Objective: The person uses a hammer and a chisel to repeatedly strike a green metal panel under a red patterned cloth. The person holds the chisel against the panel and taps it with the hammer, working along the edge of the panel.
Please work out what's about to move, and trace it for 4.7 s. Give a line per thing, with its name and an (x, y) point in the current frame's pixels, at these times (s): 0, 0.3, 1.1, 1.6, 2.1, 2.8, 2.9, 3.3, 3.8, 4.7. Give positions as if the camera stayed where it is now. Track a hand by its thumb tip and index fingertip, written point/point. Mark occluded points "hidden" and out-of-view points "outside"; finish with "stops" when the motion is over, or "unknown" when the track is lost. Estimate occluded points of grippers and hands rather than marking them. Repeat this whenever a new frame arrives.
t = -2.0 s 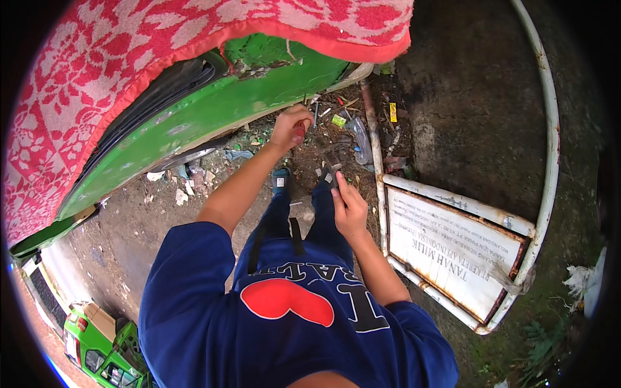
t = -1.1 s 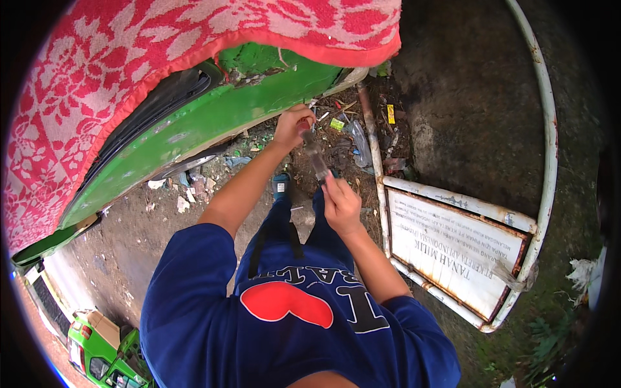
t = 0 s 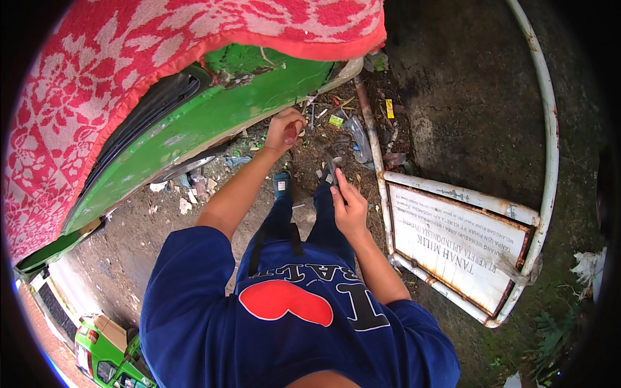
red-handled chisel: (291, 129) (290, 128) (289, 132) (293, 129) (289, 126) (296, 127) (296, 127) (301, 124) (308, 127) (316, 119)
hammer with gray-green grip: (334, 175) (328, 175) (321, 170) (329, 176) (315, 155) (328, 172) (328, 172) (336, 163) (343, 172) (363, 161)
left hand: (301, 125)/(304, 124) (301, 120)/(304, 121) (297, 128)/(302, 123) (302, 128)/(307, 121) (297, 120)/(301, 116) (304, 122)/(309, 119) (304, 122)/(310, 119) (304, 125)/(309, 120) (311, 132)/(318, 123) (318, 122)/(321, 115)
right hand: (333, 190)/(337, 169) (328, 190)/(330, 170) (323, 183)/(321, 163) (329, 190)/(332, 170) (323, 171)/(319, 151) (329, 188)/(330, 168) (329, 187)/(329, 168) (335, 177)/(336, 158) (341, 184)/(344, 165) (359, 172)/(362, 153)

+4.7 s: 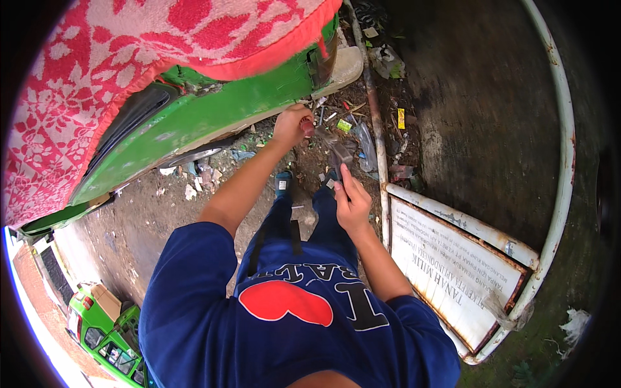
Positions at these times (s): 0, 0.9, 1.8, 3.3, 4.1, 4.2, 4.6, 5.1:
red-handled chisel: (306, 124) (306, 132) (328, 127) (341, 111) (340, 115) (340, 115) (343, 109) (343, 106)
hammer with gray-green grip: (340, 173) (346, 162) (373, 173) (373, 168) (378, 164) (379, 163) (379, 161) (383, 157)
left hand: (308, 127)/(311, 120) (304, 134)/(308, 126) (324, 128)/(327, 124) (346, 117)/(343, 111) (342, 121)/(342, 115) (342, 120)/(342, 115) (346, 113)/(342, 109) (345, 111)/(342, 105)
right hand: (335, 184)/(338, 165) (344, 170)/(346, 150) (365, 188)/(375, 172) (371, 172)/(380, 157) (377, 164)/(386, 150) (377, 164)/(387, 151) (378, 160)/(388, 147) (379, 151)/(389, 138)

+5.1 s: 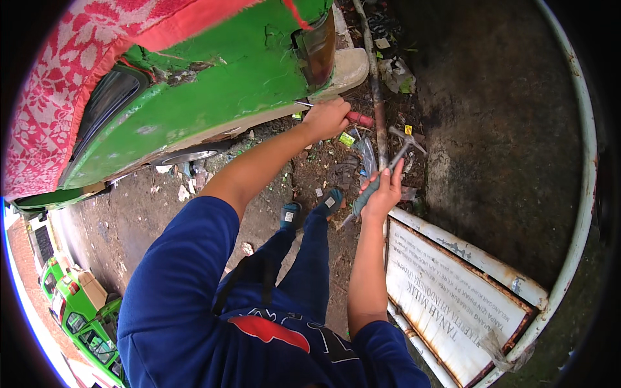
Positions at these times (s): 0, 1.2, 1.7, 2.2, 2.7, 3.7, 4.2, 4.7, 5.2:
red-handled chisel: (343, 114) (330, 126) (320, 123) (317, 115) (312, 126) (284, 145) (287, 136) (283, 130) (282, 140)
hammer with gray-green grip: (383, 175) (384, 187) (379, 187) (359, 172) (350, 173) (334, 201) (339, 204) (311, 181) (324, 197)
left hand: (345, 120)/(342, 114) (331, 132)/(331, 125) (318, 127)/(321, 122) (312, 122)/(317, 114) (313, 133)/(317, 123) (284, 150)/(295, 141) (290, 141)/(300, 135) (288, 141)/(298, 132) (288, 149)/(293, 136)
right hand: (379, 167)/(392, 154) (385, 185)/(396, 169) (378, 190)/(391, 172) (341, 181)/(356, 157) (343, 187)/(359, 162) (327, 213)/(343, 187) (330, 216)/(345, 190) (313, 200)/(313, 177) (321, 209)/(329, 186)

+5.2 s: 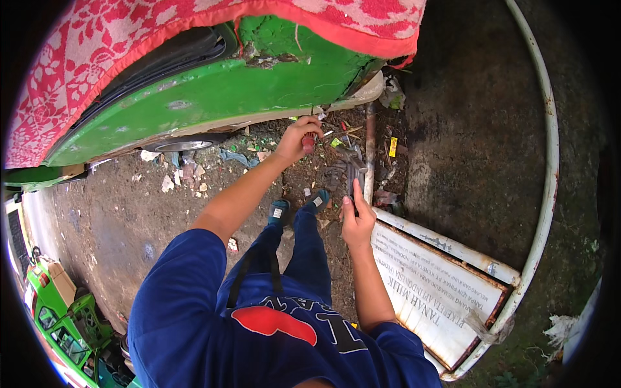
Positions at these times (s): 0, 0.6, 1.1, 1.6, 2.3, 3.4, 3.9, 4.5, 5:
red-handled chisel: (309, 138) (305, 126) (304, 136) (291, 141) (246, 167) (174, 164) (163, 169) (145, 186) (113, 181)
hammer with gray-green grip: (350, 188) (332, 173) (341, 189) (344, 192) (354, 181) (253, 176) (261, 183) (248, 192) (177, 191)
left hand: (312, 146)/(321, 135) (308, 134)/(317, 127) (309, 139)/(316, 133) (295, 143)/(303, 136) (253, 166)/(257, 159) (178, 163)/(179, 156) (170, 165)/(170, 160) (151, 180)/(150, 174) (119, 177)/(118, 174)
right hand: (347, 199)/(356, 179) (333, 190)/(336, 170) (338, 200)/(343, 182) (340, 201)/(344, 181) (347, 193)/(353, 169) (248, 190)/(252, 184) (253, 196)/(257, 191) (239, 199)/(242, 194) (174, 198)/(175, 194)

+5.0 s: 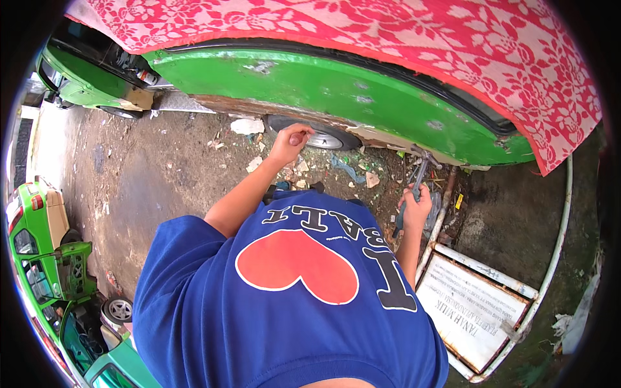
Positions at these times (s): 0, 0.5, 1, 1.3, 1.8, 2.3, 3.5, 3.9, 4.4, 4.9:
red-handled chisel: (296, 137) (244, 133) (228, 142) (209, 150) (173, 117) (163, 102) (166, 98) (168, 100) (166, 98) (168, 90)
hammer with gray-green grip: (416, 186) (358, 169) (346, 170) (330, 170) (267, 139) (198, 133) (142, 116) (150, 124) (150, 123) (137, 114)
left hand: (308, 138)/(311, 134) (258, 128)/(259, 124) (242, 137)/(243, 133) (223, 142)/(224, 138) (181, 113)/(181, 110) (168, 100)/(167, 98) (171, 98)/(171, 94) (172, 98)/(172, 96) (172, 95)/(172, 93) (173, 88)/(174, 87)
right hand: (406, 190)/(409, 187) (349, 177)/(352, 171) (338, 180)/(340, 166) (324, 179)/(327, 166) (258, 143)/(263, 131) (191, 136)/(199, 125) (145, 128)/(140, 111) (151, 134)/(150, 117) (150, 132)/(149, 116) (142, 125)/(135, 110)

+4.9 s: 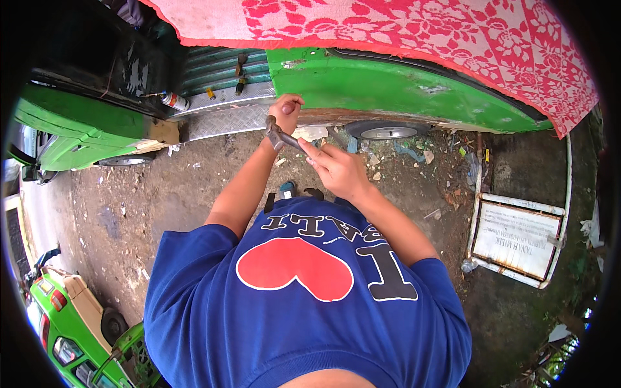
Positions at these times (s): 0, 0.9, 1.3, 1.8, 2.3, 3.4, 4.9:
red-handled chisel: (289, 107) (289, 127) (293, 124) (276, 127) (273, 132) (284, 131) (308, 126)
hammer with gray-green grip: (299, 147) (352, 162) (377, 162) (362, 158) (322, 173) (308, 172) (342, 181)
left hand: (298, 104)/(300, 102) (297, 123)/(302, 120) (298, 121)/(303, 118) (281, 126)/(287, 120) (274, 134)/(282, 125) (285, 132)/(292, 125) (309, 131)/(306, 126)
right hand: (314, 162)/(300, 141) (349, 172)/(353, 149) (371, 174)/(375, 153) (354, 166)/(363, 145) (311, 178)/(328, 160) (302, 179)/(310, 159) (332, 185)/(350, 170)

